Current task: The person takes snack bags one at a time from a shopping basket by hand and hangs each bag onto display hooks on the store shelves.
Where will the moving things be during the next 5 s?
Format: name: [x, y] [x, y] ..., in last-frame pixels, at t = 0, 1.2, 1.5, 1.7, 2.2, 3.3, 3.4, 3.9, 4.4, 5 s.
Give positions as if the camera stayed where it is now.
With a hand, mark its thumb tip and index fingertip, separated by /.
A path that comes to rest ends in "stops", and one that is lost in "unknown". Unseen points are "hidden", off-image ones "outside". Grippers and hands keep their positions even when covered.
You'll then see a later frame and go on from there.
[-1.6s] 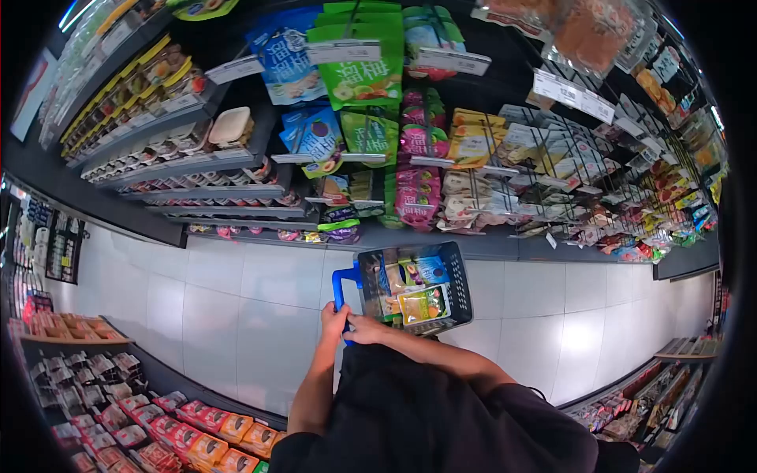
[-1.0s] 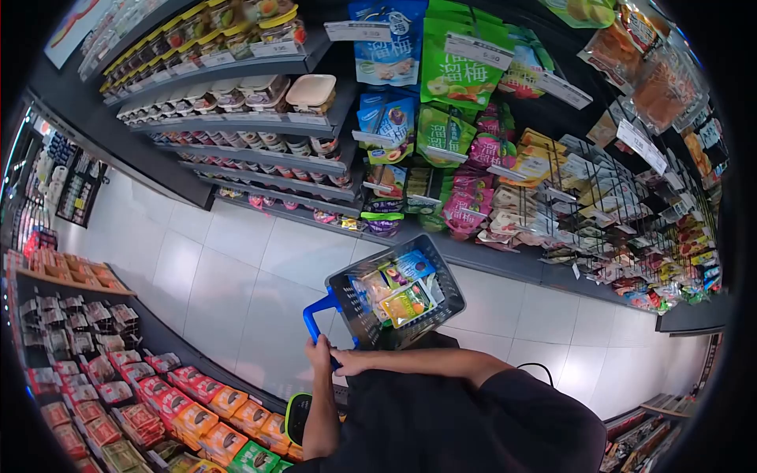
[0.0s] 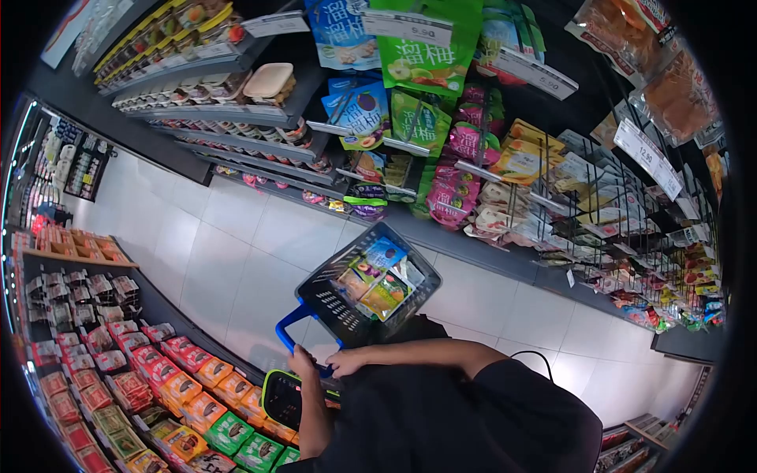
gray shopping basket with blue handle: [368, 287] [331, 283] [339, 283] [356, 287] [412, 295] [470, 297] [474, 297] [455, 289] [427, 278] [417, 269]
green and yellow dried mango bag: [386, 296] [386, 296] [386, 296] [386, 296] [386, 296] [386, 296] [386, 296] [386, 296] [386, 296] [425, 264]
left hand: [297, 346]/[301, 350] [376, 309]/[365, 302] [384, 297]/[374, 299] [391, 296]/[381, 297] [443, 284]/[436, 286] [514, 297]/[506, 300] [517, 296]/[510, 302] [483, 296]/[483, 302] [420, 287]/[416, 288] [408, 265]/[399, 263]
right hand: [334, 378]/[326, 363] [388, 316]/[386, 298] [432, 321]/[432, 313] [469, 305]/[468, 297] [533, 304]/[529, 302] [552, 318]/[548, 316] [554, 314]/[550, 312] [539, 294]/[536, 286] [509, 299]/[506, 288] [506, 296]/[504, 287]

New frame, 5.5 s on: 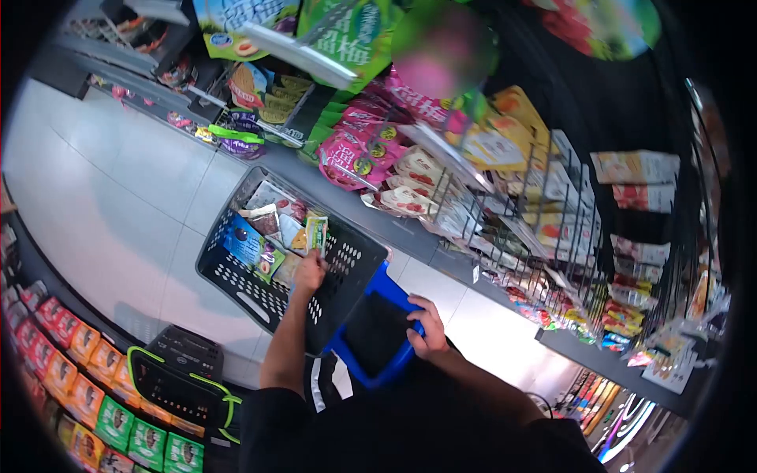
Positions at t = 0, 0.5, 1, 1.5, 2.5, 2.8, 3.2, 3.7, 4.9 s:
gray shopping basket with blue handle: [292, 263] [294, 289] [294, 289] [304, 267] [328, 283] [327, 277] [336, 283] [343, 287] [343, 287]
green and yellow dried mango bag: [316, 234] [400, 299] [519, 367] [528, 342] [534, 338] [538, 332] [541, 325] [562, 331] [599, 331]
left hand: [324, 261]/[317, 260] [395, 340]/[387, 341] [566, 372]/[560, 376] [424, 334]/[418, 313] [448, 345]/[432, 327] [437, 339]/[430, 323] [455, 341]/[446, 322] [576, 357]/[579, 343] [625, 335]/[626, 326]
right hand: [412, 329]/[413, 318] [434, 344]/[440, 313] [516, 387]/[509, 370] [537, 372]/[535, 359] [538, 369]/[537, 359] [544, 365]/[543, 354] [550, 360]/[549, 349] [562, 359]/[559, 350] [598, 350]/[597, 342]

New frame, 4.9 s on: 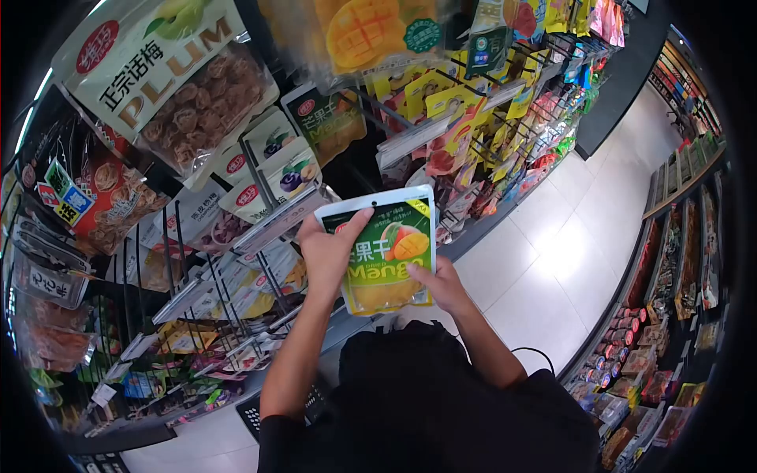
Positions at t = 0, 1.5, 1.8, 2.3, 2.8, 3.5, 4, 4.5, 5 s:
gray shopping basket with blue handle: [266, 412] [266, 412] [266, 412] [266, 412] [280, 426] stops
green and yellow dried mango bag: [381, 251] [374, 136] [361, 144] [387, 134] [387, 134] hidden hidden hidden hidden
blue and white snow plum bag: hidden hidden hidden hidden hidden [259, 452] [293, 427] [289, 425] [277, 431]
left hand: [367, 212]/[345, 211] [349, 122]/[335, 139] [350, 137]/[322, 135] [313, 356]/[313, 362] [299, 426]/[279, 427] [292, 432]/[291, 429] [312, 432]/[307, 431] [301, 433]/[302, 432] [280, 443]/[280, 443]
right hand: [409, 269]/[401, 260] [424, 201]/[431, 178] [413, 221]/[409, 209] [365, 312]/[364, 316] [308, 380]/[310, 382] [270, 434]/[272, 430] stops

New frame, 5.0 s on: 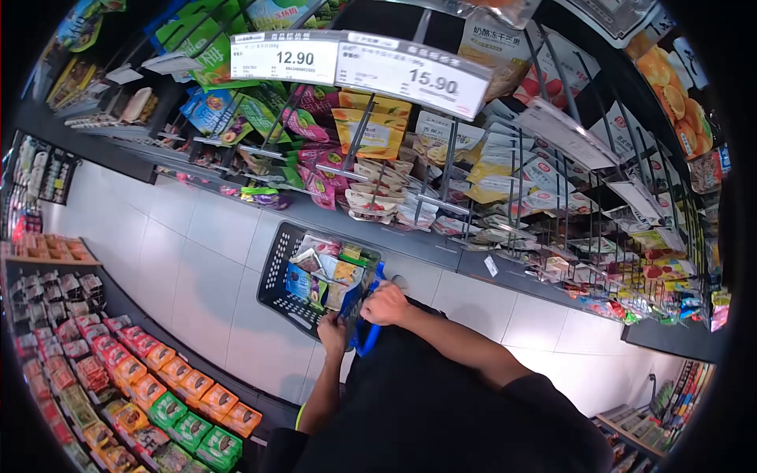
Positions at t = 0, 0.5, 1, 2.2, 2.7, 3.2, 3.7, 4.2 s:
gray shopping basket with blue handle: [317, 281] [296, 274] [254, 263] [225, 239] [170, 221] stops
blue and white snow plum bag: [349, 302] [321, 302] [282, 283] [238, 265] [199, 238] [163, 209] [156, 196] [158, 193]
left hand: [340, 317]/[338, 315] [319, 325]/[317, 325] [284, 306]/[281, 304] [226, 281]/[225, 279] [176, 246]/[176, 245] [135, 207]/[135, 202] [140, 186]/[136, 179] [144, 188]/[150, 182]
right hand: [367, 309]/[375, 309] [328, 297]/[336, 297] [287, 279]/[299, 280] [240, 264]/[244, 239] [219, 255]/[231, 234] [178, 220]/[180, 187] [157, 210]/[164, 203] [169, 207]/[175, 201]

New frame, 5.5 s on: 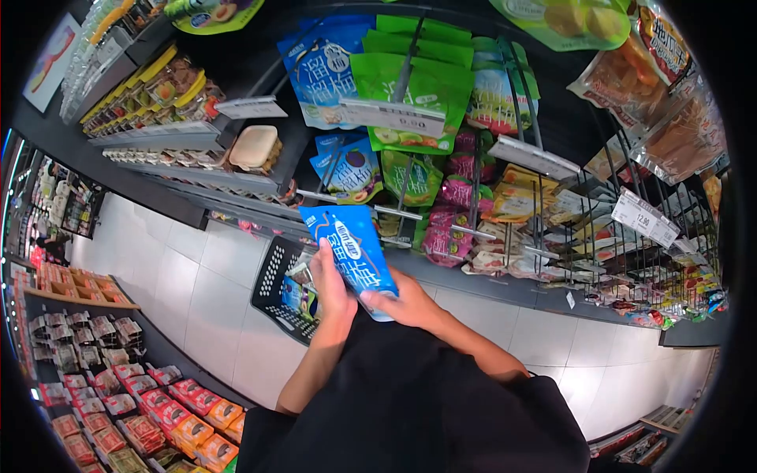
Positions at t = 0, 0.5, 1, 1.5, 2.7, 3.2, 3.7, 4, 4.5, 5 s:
blue and white snow plum bag: [351, 258] [329, 213] [308, 162] [308, 153] [316, 128] [323, 100] stops
left hand: [322, 241]/[336, 242] [301, 159]/[277, 160] [272, 121]/[249, 122] [266, 114]/[244, 114] [282, 92]/[274, 88] [291, 99]/[274, 103] [319, 310]/[331, 321] [326, 313]/[335, 322] [329, 316]/[332, 318] [318, 306]/[320, 305]
right hand: [366, 298]/[365, 271] [348, 233]/[346, 233] [326, 179]/[331, 181] [323, 165]/[325, 171] [338, 170]/[351, 150] [327, 245]/[325, 232] [342, 303]/[340, 295] [331, 322]/[328, 312] [317, 313]/[326, 314] [318, 311]/[321, 312]

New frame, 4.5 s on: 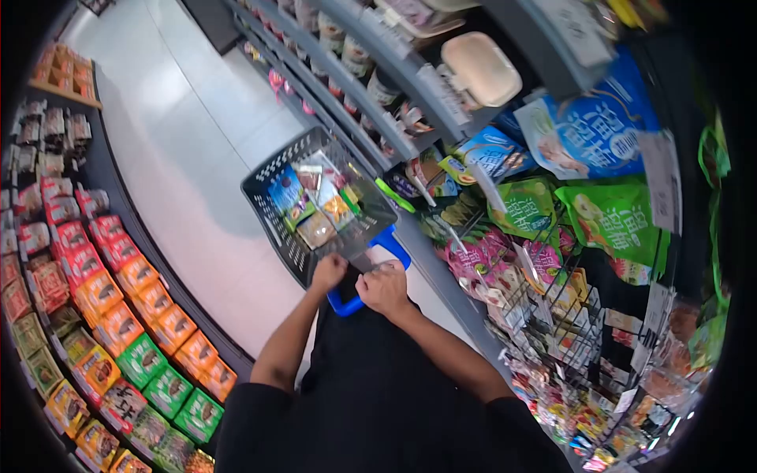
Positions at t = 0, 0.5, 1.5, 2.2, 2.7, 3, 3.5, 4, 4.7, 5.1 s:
gray shopping basket with blue handle: [319, 209] [312, 199] [317, 209] [299, 192] stops
blue and green prune bag: [291, 197] [291, 197] [313, 215] [449, 286] [488, 312] [471, 311] [484, 307] [478, 256] [468, 226] [465, 210]
left hand: [342, 262]/[342, 265] [313, 225]/[317, 226] [302, 232]/[300, 231] [394, 324]/[397, 307] [454, 309]/[442, 286] [481, 307]/[480, 286] [495, 305]/[506, 282] [468, 227]/[462, 215] [478, 202]/[466, 190] [473, 187]/[460, 176]
right hand: [362, 278]/[372, 286] [362, 275]/[368, 281] [364, 277]/[372, 283] [446, 298]/[439, 283] [482, 330]/[480, 311] [495, 366]/[500, 335] [480, 349]/[508, 311] [482, 290]/[490, 266] [469, 240]/[466, 241] [473, 219]/[472, 213]

